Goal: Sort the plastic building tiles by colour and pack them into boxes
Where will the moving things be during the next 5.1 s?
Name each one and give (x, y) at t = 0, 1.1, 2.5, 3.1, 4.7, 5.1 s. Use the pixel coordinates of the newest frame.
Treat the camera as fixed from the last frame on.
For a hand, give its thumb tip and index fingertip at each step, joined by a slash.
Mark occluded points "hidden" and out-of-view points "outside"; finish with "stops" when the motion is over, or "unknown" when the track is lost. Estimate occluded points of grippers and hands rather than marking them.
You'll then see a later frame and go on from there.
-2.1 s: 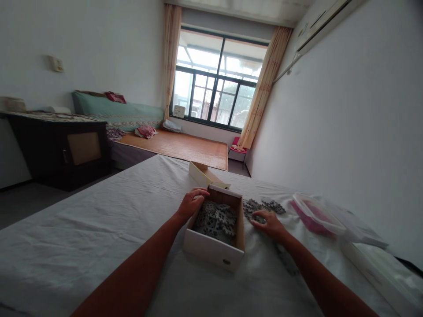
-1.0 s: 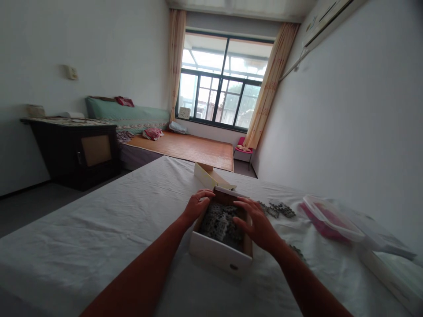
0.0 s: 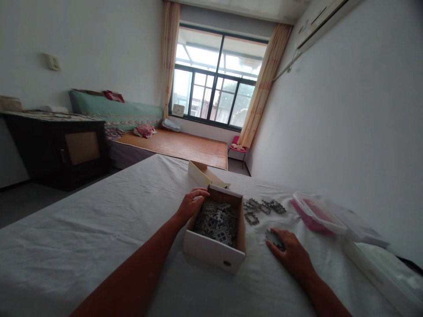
stack of grey tiles: (274, 240) (216, 222) (216, 222) (216, 222) hidden hidden
handful of grey tiles: (269, 206) (269, 206) (265, 206) (258, 190) (224, 219) hidden
solid grey tile: hidden hidden hidden hidden (260, 217) (254, 224)
right hand: (271, 242)/(271, 231) (225, 207)/(225, 194) (254, 212)/(249, 203) (254, 194)/(253, 184) (256, 203)/(257, 201) (251, 235)/(247, 211)

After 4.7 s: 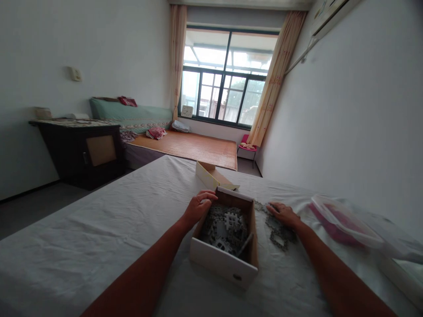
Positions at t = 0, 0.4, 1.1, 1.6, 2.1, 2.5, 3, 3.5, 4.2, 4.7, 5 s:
solid grey tile: (274, 222) (266, 230) (268, 220) (231, 211) hidden hidden hidden hidden hidden hidden hidden
solid grey tile: hidden hidden hidden hidden hidden (280, 233) (273, 225) (273, 225) (277, 226) (234, 217) (234, 217)
grey frame tile: hidden hidden hidden hidden hidden (277, 249) (277, 249) (277, 249) (277, 249) (265, 231) (262, 225)
right hand: (269, 207)/(270, 204) (263, 242)/(258, 216) (269, 227)/(267, 216) (246, 198)/(241, 185) (253, 215)/(250, 209) (300, 280)/(280, 228) (270, 239)/(267, 220) (269, 236)/(269, 221) (275, 232)/(277, 226) (248, 211)/(245, 197) (266, 228)/(262, 218)

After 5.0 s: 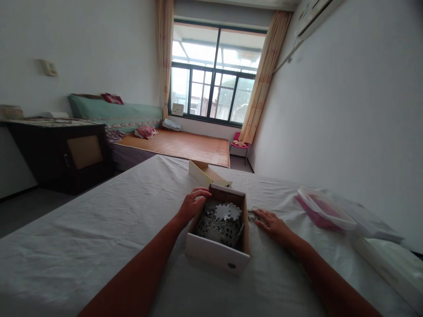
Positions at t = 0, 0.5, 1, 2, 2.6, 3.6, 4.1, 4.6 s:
white cardboard shoebox: (219, 229) (219, 229) (219, 229) (230, 237) (214, 245) (214, 245) (219, 268) (224, 272)
yellow cartoon shoebox lid: (208, 174) (208, 174) (208, 174) (208, 174) (213, 173) (261, 167) (241, 230) (245, 256)
grey frame tile: (254, 217) (261, 226) hidden hidden hidden hidden hidden hidden
left hand: (204, 198)/(212, 196) (205, 197)/(211, 196) (205, 197)/(211, 196) (198, 194)/(204, 192) (213, 180)/(217, 176) (253, 199)/(248, 193) (197, 243)/(207, 233) (209, 238)/(209, 227)
right hand: (258, 219)/(254, 211) (270, 235)/(262, 225) (257, 196)/(251, 193) (257, 218)/(248, 203) (253, 218)/(248, 219) (289, 178)/(265, 173) (267, 212)/(247, 219) unknown

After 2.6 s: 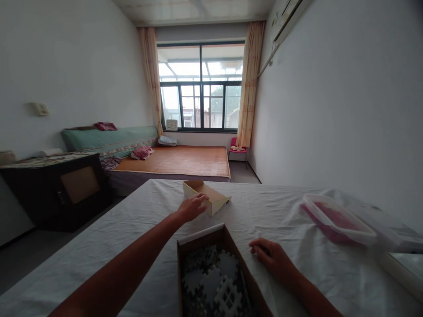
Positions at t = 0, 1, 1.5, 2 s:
white cardboard shoebox: (218, 280) (218, 280) outside outside
yellow cartoon shoebox lid: (207, 196) (253, 188) (240, 276) (249, 312)
left hand: (206, 207)/(211, 200) (243, 243)/(239, 232) outside/(196, 294) (198, 304)/(200, 280)
right hand: (255, 249)/(250, 249) (284, 202)/(259, 196) (265, 252)/(245, 260) unknown

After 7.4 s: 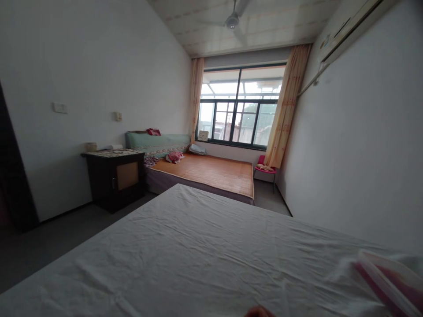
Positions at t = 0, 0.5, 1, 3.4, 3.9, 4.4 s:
white cardboard shoebox: hidden hidden outside outside outside (97, 284)
yellow cartoon shoebox lid: hidden hidden outside outside (68, 299) (96, 264)
long white product box: hidden hidden hidden hidden (159, 283) (146, 278)

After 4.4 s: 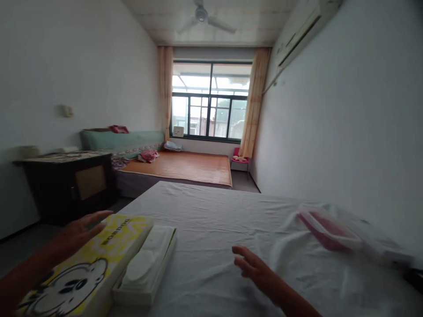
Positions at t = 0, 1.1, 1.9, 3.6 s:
clear tub of pink tiles: (327, 229) (327, 229) (278, 217) hidden
small white box: (373, 241) (357, 228) (310, 226) (169, 206)
left hand: (111, 218)/(112, 215) (288, 225)/(281, 220) (275, 215)/(270, 215) unknown
right hand: (238, 259)/(232, 250) (357, 222)/(361, 226) (309, 227)/(306, 231) (182, 203)/(179, 209)

